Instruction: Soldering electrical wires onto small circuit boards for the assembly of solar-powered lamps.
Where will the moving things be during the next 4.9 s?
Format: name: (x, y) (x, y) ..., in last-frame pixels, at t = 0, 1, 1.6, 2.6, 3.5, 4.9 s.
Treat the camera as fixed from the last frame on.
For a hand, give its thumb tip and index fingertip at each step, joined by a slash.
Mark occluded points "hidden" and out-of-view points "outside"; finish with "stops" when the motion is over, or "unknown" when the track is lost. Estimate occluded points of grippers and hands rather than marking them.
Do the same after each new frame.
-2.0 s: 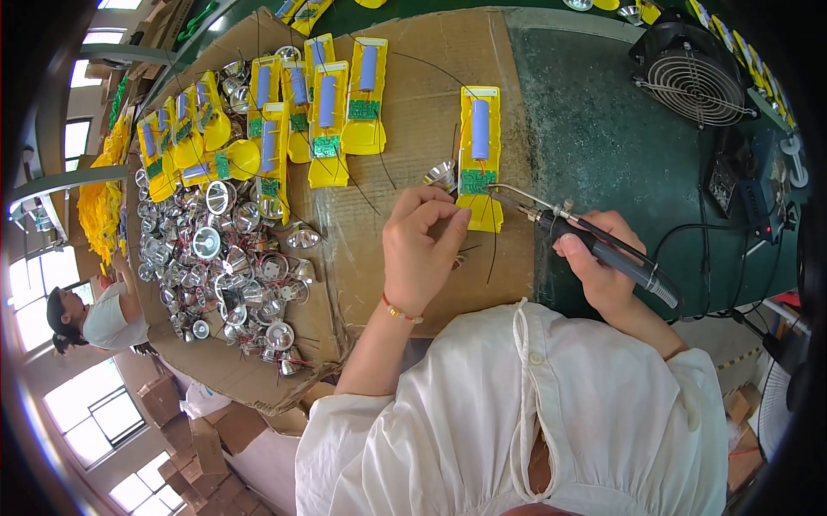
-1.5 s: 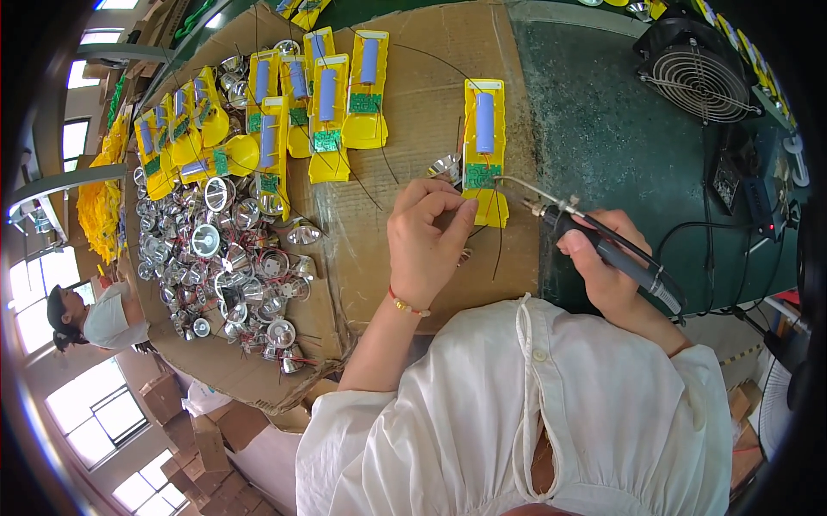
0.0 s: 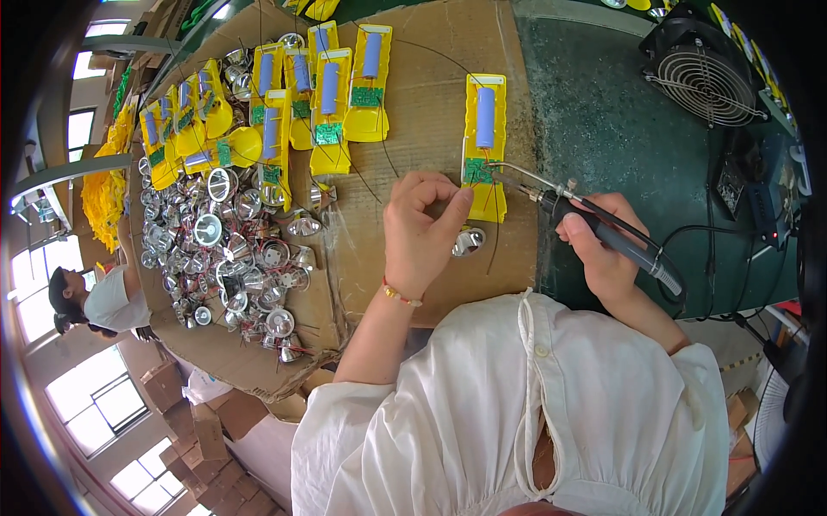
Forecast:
soldering iron with solder feeder: (605, 232) (643, 227) (644, 224) (652, 203) (605, 219) (627, 217)
yellow lamp housing with battery and circuit board: (485, 147) (493, 136) outside stops
yellow lamp housing with battery and circuit board: hidden hidden outside (482, 129) stops
silver LED reflector with wires: (468, 241) (474, 234) outside stops
silver LED reflector with wires: (323, 195) (323, 195) (323, 195) (323, 195) (438, 194) (451, 211)
left hand: (465, 194)/(457, 196) (453, 188)/(447, 189) outside (437, 185)/(431, 183) (469, 171)/(463, 170) (449, 188)/(448, 174)
right hand: (568, 216)/(576, 204) (621, 213)/(626, 202) (618, 212)/(626, 205) (641, 191)/(639, 185) (569, 204)/(576, 192) (603, 203)/(604, 191)

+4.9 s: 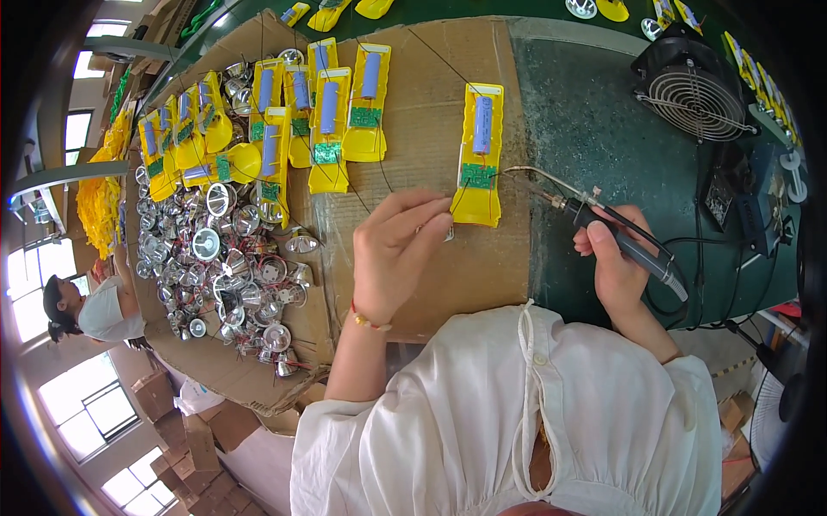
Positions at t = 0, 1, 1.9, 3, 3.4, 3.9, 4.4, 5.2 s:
soldering iron with solder feeder: (615, 236) (598, 243) (641, 235) (643, 219) (644, 224) (646, 236) (643, 250) (600, 261)
yellow lamp housing with battery and circuit board: (479, 154) (479, 154) (486, 147) outside stops
silver LED reflector with wires: (446, 232) (441, 212) (448, 234) (561, 7) stops
silver LED reflector with wires: (301, 240) (301, 240) (301, 240) (301, 240) (300, 241) (357, 220) (383, 242) (447, 231)
left hand: (444, 210)/(443, 196) (465, 197)/(462, 197) (447, 189)/(444, 199) (495, 197)/(466, 182) (312, 222)/(291, 234) (356, 246)/(334, 252) (394, 210)/(388, 206) (474, 218)/(467, 218)
right hand: (592, 223)/(594, 211) (563, 229)/(572, 217) (625, 224)/(628, 215) (630, 207)/(629, 198) (632, 211)/(629, 201) (630, 219)/(627, 208) (625, 235)/(625, 225) (567, 247)/(575, 237)

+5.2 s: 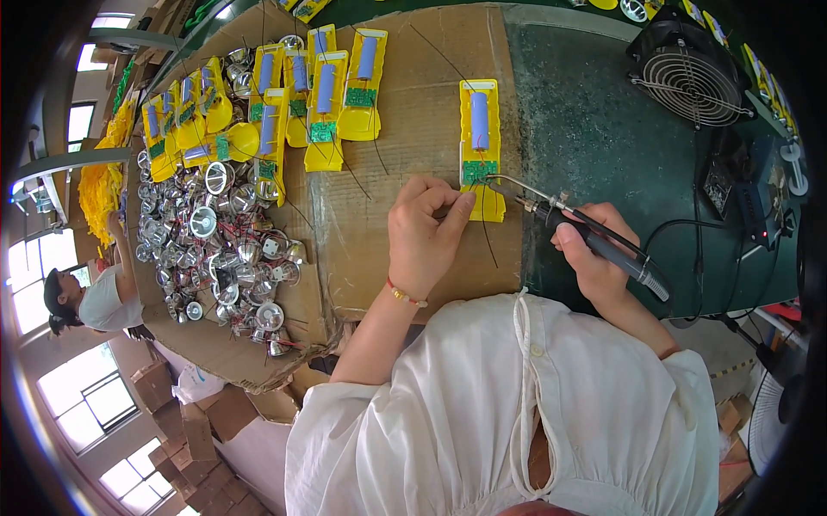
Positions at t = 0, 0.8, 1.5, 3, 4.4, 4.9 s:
soldering iron with solder feeder: (594, 240) (598, 238) (600, 234) (629, 221) hidden (635, 217)
yellow lamp housing with battery and circuit board: hidden hidden hidden outside (469, 133) (469, 133)
silver LED reflector with wires: (441, 210) (440, 211) (440, 210) outside stops
left hand: (467, 196)/(460, 197) (468, 195)/(461, 197) (468, 193)/(461, 198) outside (397, 221)/(382, 190) (413, 195)/(408, 184)
right hand: (561, 225)/(569, 216) (567, 224)/(573, 213) (568, 219)/(574, 208) (602, 204)/(609, 200) unknown

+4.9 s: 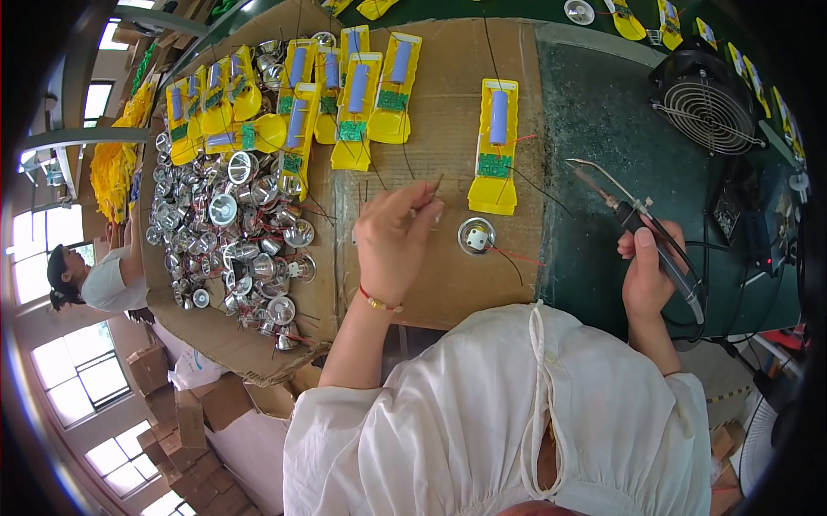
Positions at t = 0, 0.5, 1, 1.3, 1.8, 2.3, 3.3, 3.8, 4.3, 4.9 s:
soldering iron with solder feeder: (649, 237) (600, 229) (606, 228) (608, 229) (611, 234) (612, 235) (614, 237) (613, 235) (602, 228) (606, 229)
silver LED reflector with wires: hidden hidden hidden hidden (464, 227) (460, 222) (459, 188) (445, 201) (455, 184) (454, 184)
left hand: (437, 202)/(433, 190) (475, 185)/(468, 190) (476, 184)/(468, 190) unknown
right hand: (640, 227)/(640, 215) (567, 212)/(575, 205) (582, 208)/(585, 202) (585, 213)/(589, 205) (587, 218)/(591, 210) (585, 218)/(589, 210) (591, 219)/(595, 211) (589, 220)/(593, 211) (573, 212)/(578, 204) (579, 212)/(583, 204)

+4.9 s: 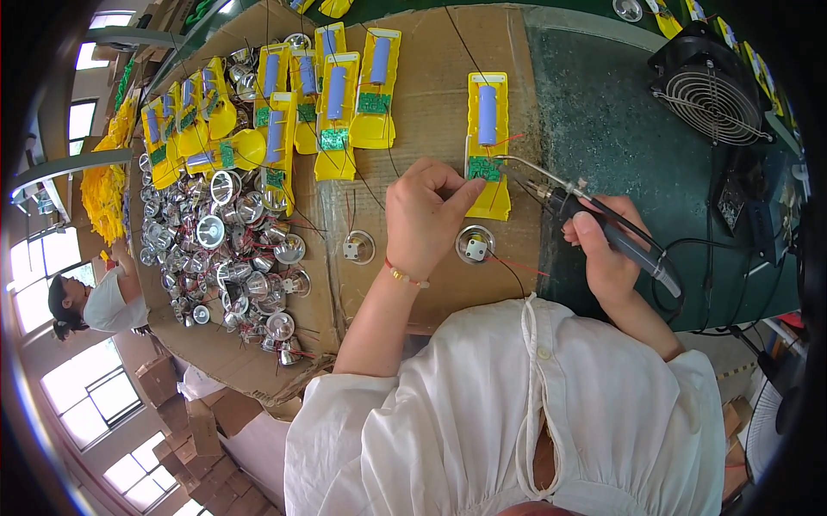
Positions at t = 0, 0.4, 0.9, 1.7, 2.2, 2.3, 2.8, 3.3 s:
soldering iron with solder feeder: (607, 230) (645, 230) (655, 231) (658, 216) (657, 239) (645, 246) (608, 237) (618, 240)
yellow lamp housing with battery and circuit board: (487, 144) (487, 144) (587, 23) (631, 20) stops
silver LED reflector with wires: (445, 193) (448, 192) (548, 80) (583, 8) stops
silver LED reflector with wires: (474, 245) (474, 245) (474, 245) (474, 245) (462, 256) (430, 238) hidden hidden
left hand: (475, 182)/(459, 187) (478, 182)/(459, 184) (557, 41)/(541, 42) (454, 188)/(437, 171) (478, 236)/(475, 232) (452, 202)/(446, 203) (472, 176)/(464, 174) unknown
right hand: (579, 213)/(583, 203) (628, 220)/(634, 205) (637, 215)/(643, 210) (645, 204)/(646, 198) (642, 224)/(645, 214) (626, 231)/(632, 219) (577, 218)/(585, 209) (593, 222)/(601, 210)

